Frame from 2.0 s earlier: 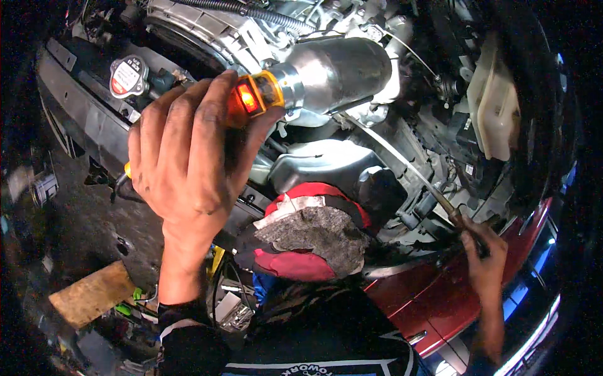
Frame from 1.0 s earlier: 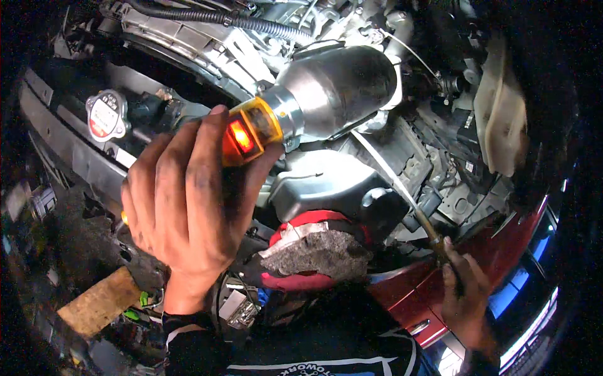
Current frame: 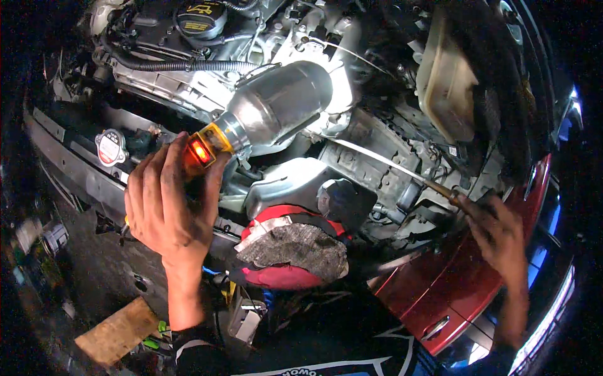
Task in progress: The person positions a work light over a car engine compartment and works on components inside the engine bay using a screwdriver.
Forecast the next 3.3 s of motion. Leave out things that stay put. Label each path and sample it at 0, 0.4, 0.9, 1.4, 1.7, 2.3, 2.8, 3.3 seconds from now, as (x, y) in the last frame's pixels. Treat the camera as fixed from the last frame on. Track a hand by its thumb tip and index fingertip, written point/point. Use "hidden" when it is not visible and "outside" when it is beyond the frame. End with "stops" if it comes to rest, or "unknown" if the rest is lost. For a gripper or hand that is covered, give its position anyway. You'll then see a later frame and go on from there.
work light with yellow handle and metal shade: (231, 132) (229, 137) (230, 130) (231, 132) (230, 131) (235, 137) (233, 132) (250, 138)
long screwdriver with brown handle: (415, 176) (422, 167) (418, 155) (413, 178) (409, 181) (399, 180) (388, 203) (419, 235)
left hand: (209, 159)/(178, 135) (212, 162)/(179, 139) (210, 154)/(180, 132) (213, 155)/(182, 137) (210, 154)/(178, 135) (220, 162)/(186, 136) (215, 156)/(183, 135) (215, 164)/(192, 142)
right hand: (474, 227)/(471, 206) (483, 204)/(478, 184) (488, 190)/(473, 171) (463, 214)/(454, 194) (464, 223)/(454, 203) (448, 224)/(438, 193) (423, 250)/(422, 225) (435, 291)/(437, 277)

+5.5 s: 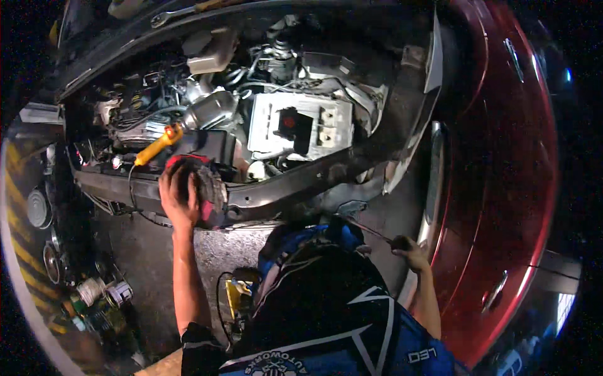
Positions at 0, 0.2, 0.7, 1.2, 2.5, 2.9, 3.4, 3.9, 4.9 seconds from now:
long screwdriver with brown handle: (380, 236) (390, 238) (354, 163) (331, 130) hidden hidden hidden hidden hidden
left hand: (191, 176)/(183, 165) (194, 178)/(180, 166) (197, 175)/(184, 168) (190, 177)/(182, 169) (162, 200)/(164, 190) (282, 301)/(284, 299) (339, 298)/(339, 298) (331, 317)/(337, 315) (259, 298)/(262, 301)
right hand: (392, 254)/(394, 238) (396, 256)/(398, 244) (371, 194)/(375, 183) (348, 147)/(347, 135) (364, 204)/(365, 192) (331, 224)/(331, 218) (295, 214)/(294, 210) (332, 225)/(330, 219) (236, 264)/(234, 253)

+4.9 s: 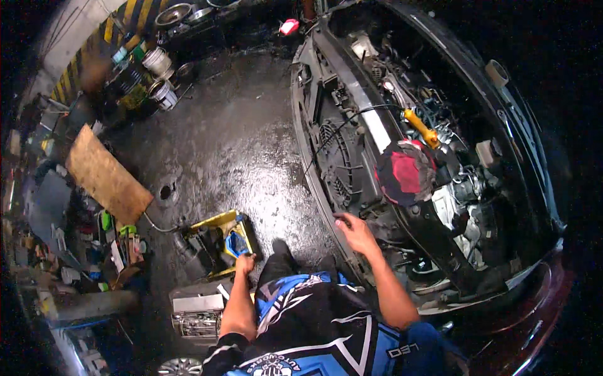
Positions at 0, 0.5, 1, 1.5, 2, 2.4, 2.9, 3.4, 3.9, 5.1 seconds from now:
screwdriver with red and black handle: hidden hidden hidden outside (408, 3) outside (338, 36) (252, 196) (208, 278) (435, 304)
left hand: (252, 255)/(246, 259) (235, 210)/(228, 213) (251, 80)/(253, 88) outside (406, 0)/outside outside (331, 44)/(339, 44) (339, 155)/(372, 154) (403, 186)/(427, 180) (416, 157)/(420, 150)
right hand: (333, 223)/(334, 216) (295, 179)/(300, 176) (334, 83)/(340, 83) (351, 64)/(360, 69) (356, 71)/(360, 78) (354, 68)/(357, 76) (327, 69)/(337, 75) (236, 196)/(248, 202) (200, 265)/(209, 266) (418, 322)/(419, 319)

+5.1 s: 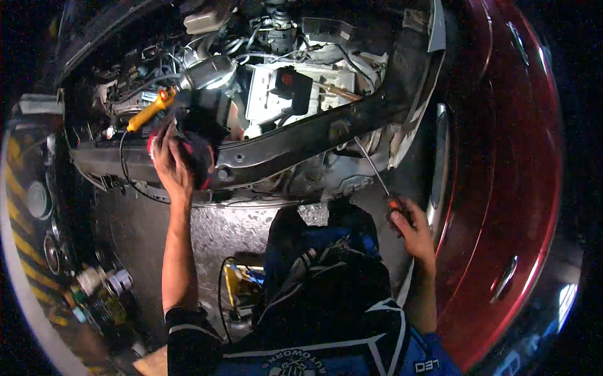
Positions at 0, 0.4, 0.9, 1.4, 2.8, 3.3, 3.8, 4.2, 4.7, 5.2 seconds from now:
work light with yellow handle and metal shade: (177, 89) (177, 89) (178, 88) (178, 97) (157, 107) stops
screwdriver with red and black handle: (384, 188) (369, 94) (282, 66) (290, 51) (233, 75) (233, 73) (236, 76) (241, 68) (245, 76) (235, 85)
left hand: (173, 141)/(171, 125) (188, 133)/(178, 122) (157, 102)/(152, 103) (164, 94)/(157, 102) (173, 131)/(165, 129) (164, 149)/(143, 162) (169, 153)/(144, 164) (171, 148)/(146, 159) (172, 149)/(145, 157) (170, 153)/(144, 161)
right hand: (393, 215)/(394, 202) (396, 122)/(391, 109) (317, 73)/(313, 61) (316, 57)/(311, 52) (257, 73)/(246, 69) (256, 73)/(257, 69) (253, 73)/(252, 72) (253, 69)/(251, 67) (255, 78)/(260, 79) (255, 90)/(260, 87)

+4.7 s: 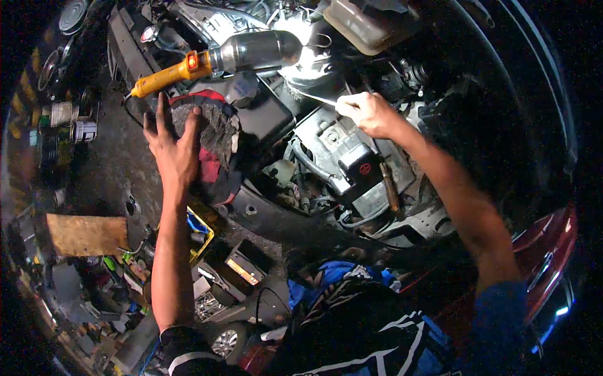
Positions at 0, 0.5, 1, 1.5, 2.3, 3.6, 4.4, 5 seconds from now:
screwdriver with red and black handle: (334, 103) (315, 105) (326, 104) (334, 106) (332, 107) (312, 108) (326, 98) (326, 94)
right hand: (340, 110)/(343, 111) (329, 122)/(336, 122) (332, 118)/(335, 119) (341, 112)/(343, 116) (339, 109)/(342, 114) (317, 120)/(323, 118) (333, 104)/(334, 104) (336, 104)/(338, 102)

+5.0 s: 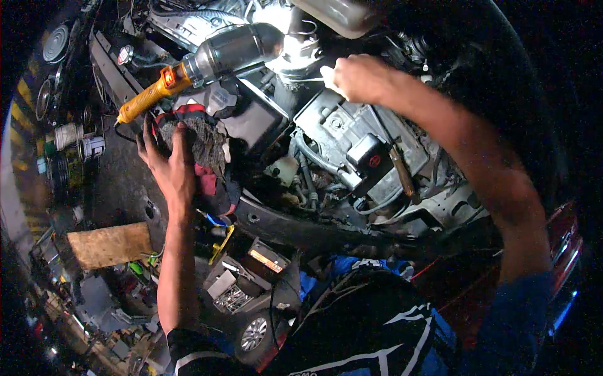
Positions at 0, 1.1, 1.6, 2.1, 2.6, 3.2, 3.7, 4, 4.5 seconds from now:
screwdriver with red and black handle: (322, 79) (310, 96) (312, 99) (304, 96) (296, 94) (290, 96) (314, 91) (302, 93) (315, 78)
left hand: (181, 132)/(152, 119) (186, 123)/(154, 113) (185, 122)/(154, 112) (181, 131)/(151, 119) (179, 131)/(149, 120) (178, 130)/(148, 120) (187, 118)/(155, 108) (186, 126)/(156, 114) (179, 132)/(158, 117)
right hand: (335, 89)/(337, 87) (317, 111)/(321, 109) (305, 118)/(312, 118) (309, 115)/(314, 104) (298, 112)/(299, 116) (297, 114)/(299, 112) (318, 108)/(319, 104) (310, 106)/(316, 106) (324, 78)/(322, 78)

